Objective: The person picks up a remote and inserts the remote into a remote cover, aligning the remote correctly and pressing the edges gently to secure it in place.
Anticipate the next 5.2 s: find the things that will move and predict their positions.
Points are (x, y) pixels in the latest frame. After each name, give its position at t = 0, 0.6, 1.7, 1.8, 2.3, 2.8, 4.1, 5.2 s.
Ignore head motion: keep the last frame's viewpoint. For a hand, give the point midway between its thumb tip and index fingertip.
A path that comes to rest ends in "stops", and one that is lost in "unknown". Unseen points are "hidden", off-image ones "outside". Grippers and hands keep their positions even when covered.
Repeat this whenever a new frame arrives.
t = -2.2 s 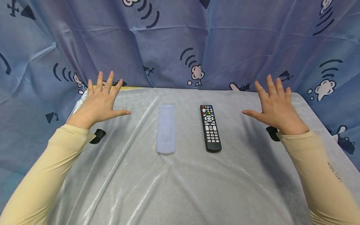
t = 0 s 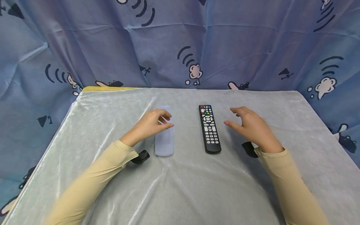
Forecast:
left hand: (178, 122) (209, 136) (210, 137) (210, 137) (211, 137) (211, 137) (218, 138) (217, 140)
right hand: (233, 115) (225, 128) (222, 134) (222, 134) (222, 134) (222, 131) (219, 127) (217, 132)

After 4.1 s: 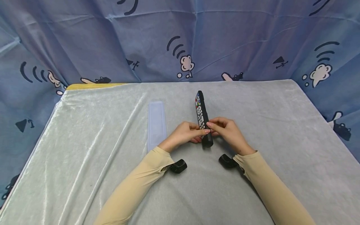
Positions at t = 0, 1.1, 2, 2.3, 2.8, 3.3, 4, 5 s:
black remote control: (204, 119) (206, 119) (203, 122) (202, 124) stops
left hand: (212, 134) (211, 136) (205, 133) (203, 132) (202, 131) (202, 130) (201, 130) (169, 120)
right hand: (213, 123) (211, 127) (212, 128) (212, 129) (212, 130) (212, 129) (213, 127) (194, 125)

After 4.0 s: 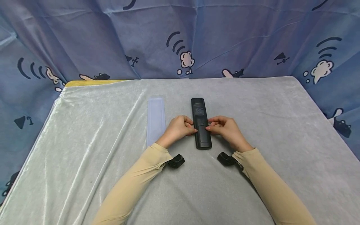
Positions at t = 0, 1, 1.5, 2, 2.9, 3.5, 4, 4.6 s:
translucent silicone remote cover: (156, 123) (156, 123) (156, 123) (159, 124) (167, 127) (171, 126) (173, 126) (170, 130)
left hand: (201, 127) (169, 118) (154, 125) (158, 129) (168, 130) (171, 130) (172, 131) (175, 124)
right hand: (213, 124) (194, 122) (178, 128) (177, 132) (180, 129) (183, 125) (183, 123) (175, 132)

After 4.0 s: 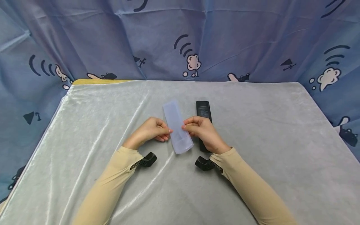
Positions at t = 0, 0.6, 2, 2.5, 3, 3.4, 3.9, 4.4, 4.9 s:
black remote control: (205, 124) (205, 124) (205, 124) (205, 124) (205, 126) (206, 125) (201, 123) (195, 128) (192, 130)
translucent silicone remote cover: (178, 128) (175, 131) (175, 125) (176, 120) (176, 120) (176, 120) (168, 112) (157, 104) (154, 101)
left hand: (177, 132) (180, 125) (184, 121) (183, 114) (182, 115) (181, 114) (173, 107) (165, 101) (164, 100)
right hand: (189, 125) (181, 134) (191, 124) (215, 125) (213, 128) (212, 126) (207, 124) (201, 129) (199, 131)

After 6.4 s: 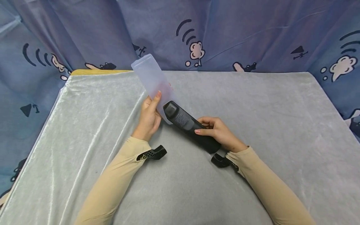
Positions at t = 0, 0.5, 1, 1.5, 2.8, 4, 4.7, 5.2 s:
black remote control: (192, 127) (193, 124) (193, 122) (192, 121) (182, 118) (182, 115) (178, 112) (178, 111)
translucent silicone remote cover: (156, 89) (159, 90) (162, 88) (168, 91) (162, 90) (170, 91) stops
left hand: (168, 90) (172, 94) (178, 94) (184, 97) (177, 94) (184, 97) stops
right hand: (199, 129) (200, 125) (201, 124) (201, 124) (197, 132) (196, 130) (195, 135) (196, 133)

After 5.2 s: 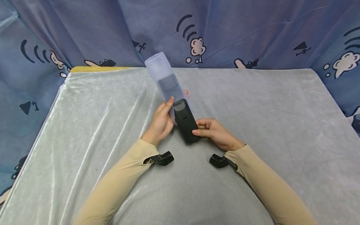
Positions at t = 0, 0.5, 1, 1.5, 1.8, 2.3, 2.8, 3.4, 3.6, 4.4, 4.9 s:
black remote control: (179, 109) (180, 106) (181, 104) (178, 103) (177, 101) (178, 101) (178, 100) (179, 99) (179, 99) (182, 97) (184, 97)
translucent silicone remote cover: (168, 88) (172, 88) (173, 87) (171, 88) (170, 86) (171, 86) (173, 88) (174, 90) (175, 91) (181, 94) (182, 95)
left hand: (184, 95) (188, 97) (190, 98) (187, 97) (184, 95) (187, 96) (189, 98) (190, 99) (191, 100) (195, 104) (196, 106)

